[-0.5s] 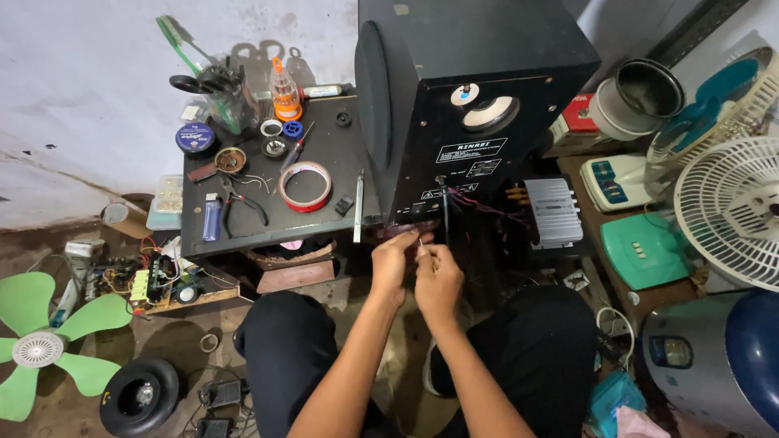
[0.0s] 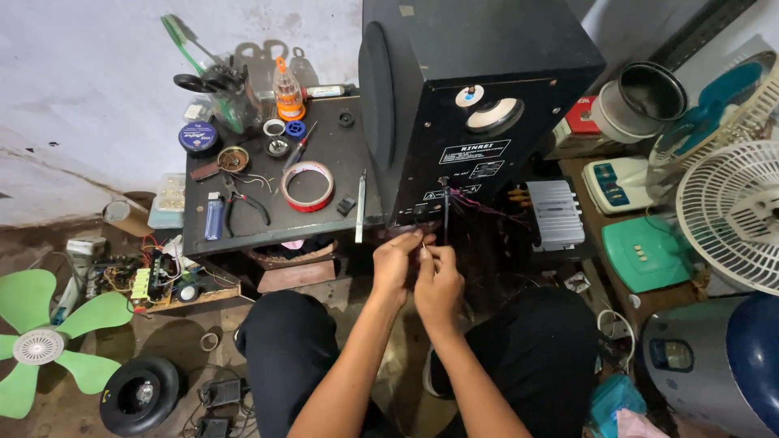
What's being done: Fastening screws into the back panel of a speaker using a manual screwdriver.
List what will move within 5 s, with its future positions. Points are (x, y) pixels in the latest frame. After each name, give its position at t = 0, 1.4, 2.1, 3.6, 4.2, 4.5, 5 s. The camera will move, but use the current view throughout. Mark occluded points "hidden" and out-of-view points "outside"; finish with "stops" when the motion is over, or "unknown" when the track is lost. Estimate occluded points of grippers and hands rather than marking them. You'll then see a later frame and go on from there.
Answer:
yellow and black screwdriver: (424, 248) (424, 251) (432, 264) (429, 263) (425, 247) (430, 260) (428, 263)

